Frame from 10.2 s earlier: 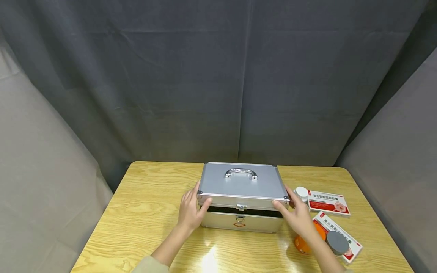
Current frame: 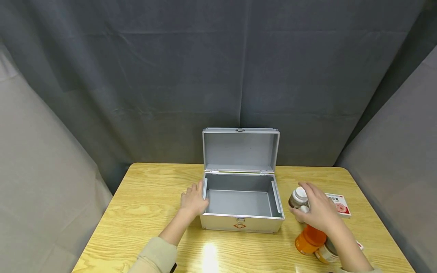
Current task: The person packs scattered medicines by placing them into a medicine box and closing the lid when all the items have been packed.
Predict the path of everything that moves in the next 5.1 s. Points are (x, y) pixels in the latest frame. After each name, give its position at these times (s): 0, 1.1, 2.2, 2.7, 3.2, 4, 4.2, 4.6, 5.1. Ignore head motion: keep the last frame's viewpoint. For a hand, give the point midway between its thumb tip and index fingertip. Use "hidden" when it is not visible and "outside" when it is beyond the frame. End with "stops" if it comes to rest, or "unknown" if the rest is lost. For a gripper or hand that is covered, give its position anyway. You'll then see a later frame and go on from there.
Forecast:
orange pill bottle: (310, 239) (310, 239) (307, 238) (306, 237) (305, 230) (309, 217) (309, 214) (308, 209) (305, 202)
right hand: (298, 194) (307, 223) (309, 230) (309, 227) (311, 218) (315, 207) (315, 204) (315, 200) (311, 194)

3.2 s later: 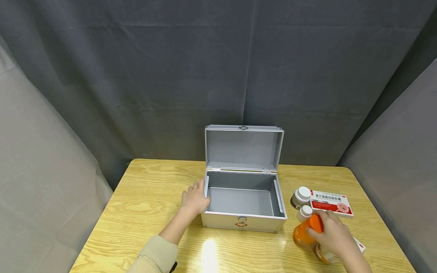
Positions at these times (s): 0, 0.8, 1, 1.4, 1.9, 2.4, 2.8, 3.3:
orange pill bottle: (308, 231) (312, 218) (312, 215) (312, 210) (309, 202) (300, 196) (293, 193) (281, 190)
right hand: (314, 218) (318, 208) (319, 205) (319, 200) (315, 194) (307, 188) (299, 185) (288, 183)

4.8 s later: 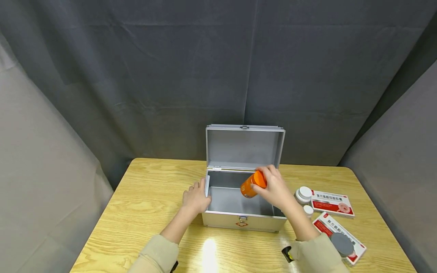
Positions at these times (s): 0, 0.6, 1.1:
orange pill bottle: (254, 184) (245, 183) (238, 184)
right hand: (259, 176) (250, 175) (243, 177)

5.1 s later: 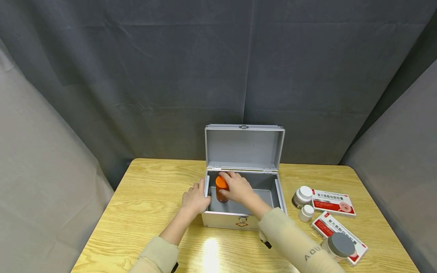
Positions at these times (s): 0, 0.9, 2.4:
right hand: (226, 181) (238, 183) (288, 192)

